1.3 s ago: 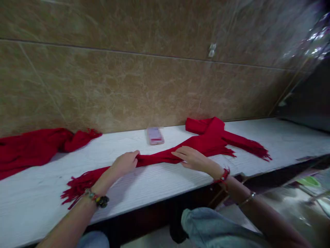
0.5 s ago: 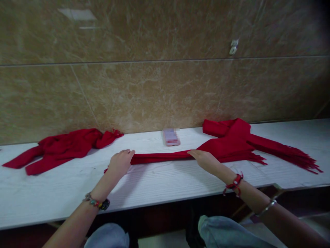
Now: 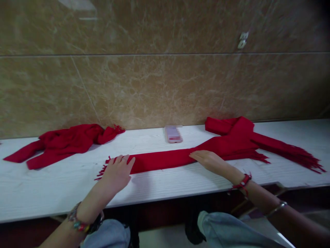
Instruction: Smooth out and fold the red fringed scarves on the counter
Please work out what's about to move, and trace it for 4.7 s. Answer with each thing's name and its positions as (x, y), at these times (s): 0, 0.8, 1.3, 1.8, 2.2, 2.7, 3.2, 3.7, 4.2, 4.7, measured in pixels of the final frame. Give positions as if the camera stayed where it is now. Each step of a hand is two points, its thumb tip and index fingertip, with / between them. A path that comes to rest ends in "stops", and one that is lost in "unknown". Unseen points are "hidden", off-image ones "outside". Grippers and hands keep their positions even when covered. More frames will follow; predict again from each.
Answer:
red fringed scarf: (175, 158) (186, 154) (189, 154) (180, 157) (179, 156) (178, 157) (182, 156) (181, 156) (181, 158) (174, 160)
left hand: (127, 173)/(134, 159) (165, 158)/(169, 154) (167, 159)/(175, 157) (202, 158)/(202, 153) (197, 154)/(198, 154) (198, 157)/(200, 157) (161, 166)/(167, 158) (180, 170)/(178, 157) (166, 162)/(172, 156) (118, 168)/(125, 160)
right hand: (198, 158)/(190, 156) (209, 153)/(204, 150) (215, 152)/(208, 151) (214, 150)/(210, 150) (218, 148)/(212, 149) (209, 156)/(205, 154) (213, 157)/(203, 155) (192, 161)/(185, 157) (196, 160)/(189, 158) (191, 166)/(184, 160)

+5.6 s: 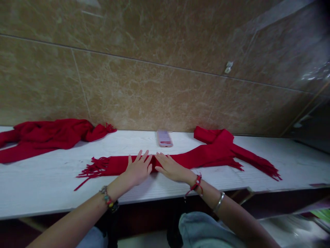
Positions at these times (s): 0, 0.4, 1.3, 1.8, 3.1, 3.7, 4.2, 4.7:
red fringed scarf: (156, 163) (168, 162) (165, 161) (168, 160) (171, 146) (216, 142) (210, 148) (212, 144)
left hand: (150, 166)/(151, 158) (144, 168)/(145, 158) (155, 164)/(154, 155) (156, 162)/(163, 160) (173, 138)/(173, 136) (228, 128)/(228, 127) (196, 147)/(192, 147) (199, 140)/(202, 140)
right hand: (156, 169)/(155, 157) (185, 162)/(182, 155) (178, 170)/(172, 161) (173, 171)/(169, 171) (183, 149)/(176, 145) (240, 141)/(230, 134) (235, 151)/(225, 145) (238, 150)/(229, 143)

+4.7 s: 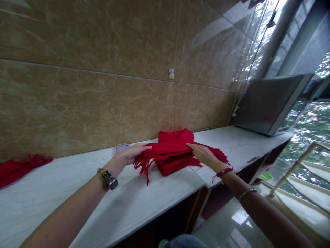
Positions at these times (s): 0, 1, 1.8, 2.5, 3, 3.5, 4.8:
red fringed scarf: (169, 151) (174, 160) (105, 187) (104, 187) (106, 182) (105, 185) (103, 186)
left hand: (153, 151)/(157, 150) (168, 172)/(167, 155) (95, 187)/(106, 180) (94, 180)/(101, 183) (103, 194)/(108, 172) (103, 191)/(106, 172) (85, 212)/(99, 178)
right hand: (193, 150)/(186, 145) (185, 155)/(185, 149) (122, 173)/(116, 173) (120, 178)/(118, 174) (120, 176)/(116, 171) (124, 180)/(114, 168) (127, 192)/(121, 185)

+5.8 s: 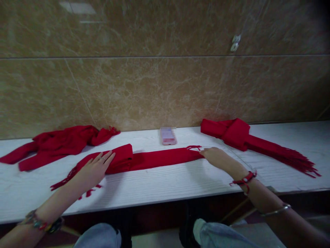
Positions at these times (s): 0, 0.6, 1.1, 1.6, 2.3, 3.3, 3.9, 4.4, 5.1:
red fringed scarf: (129, 160) (123, 159) (127, 158) (131, 159) (131, 160) (125, 161) (119, 163) (94, 167) (125, 163)
left hand: (101, 170)/(113, 155) (163, 161)/(162, 150) (172, 160)/(171, 152) (175, 160)/(177, 153) (176, 160)/(177, 152) (172, 161)/(167, 149) (90, 157)/(90, 153) (79, 159)/(75, 163) (110, 135)/(118, 136)
right hand: (205, 155)/(199, 154) (175, 159)/(171, 151) (196, 148)/(190, 146) (205, 148)/(201, 150) (196, 150)/(190, 144) (181, 153)/(178, 147) (126, 150)/(125, 146) (89, 174)/(87, 159) (116, 150)/(124, 136)

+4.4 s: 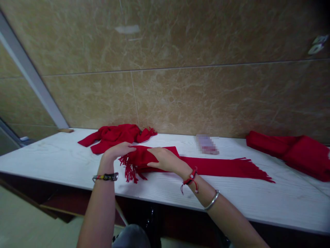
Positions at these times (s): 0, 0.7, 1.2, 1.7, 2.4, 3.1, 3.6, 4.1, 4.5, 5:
red fringed scarf: (150, 159) (174, 161) (177, 155) (187, 155) (171, 156) (173, 155) (178, 154) (177, 155) (181, 159) (184, 159)
left hand: (139, 150)/(135, 153) (164, 134)/(166, 136) (172, 141)/(172, 138) (187, 137)/(186, 136) (201, 166)/(199, 155) (193, 163)/(202, 156) (195, 161)/(212, 161) (195, 167)/(206, 163) (229, 173)/(224, 159) (231, 173)/(224, 163)
right hand: (148, 165)/(145, 152) (168, 148)/(171, 136) (185, 141)/(182, 139) (198, 143)/(198, 143) (223, 161)/(215, 145) (240, 158)/(235, 152) (257, 157)/(239, 152) (247, 160)/(234, 154) (247, 167)/(240, 158) (278, 165)/(256, 157)

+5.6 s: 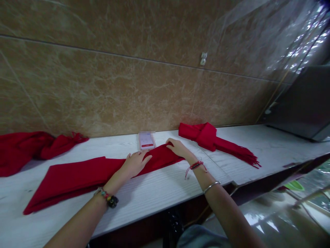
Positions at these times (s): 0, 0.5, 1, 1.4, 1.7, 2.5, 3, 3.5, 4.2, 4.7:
left hand: (150, 157)/(150, 151) (139, 156)/(138, 154) (146, 157)/(151, 152) (159, 172)/(163, 164) (160, 157)/(161, 157) (163, 162)/(164, 154) stops
right hand: (168, 146)/(165, 145) (165, 150)/(161, 147) (165, 151)/(162, 145) (181, 156)/(172, 154) (184, 147)/(177, 148) (174, 150)/(170, 155) (175, 150)/(170, 154) (179, 154)/(174, 161) (186, 149)/(184, 154) (189, 154)/(187, 159)

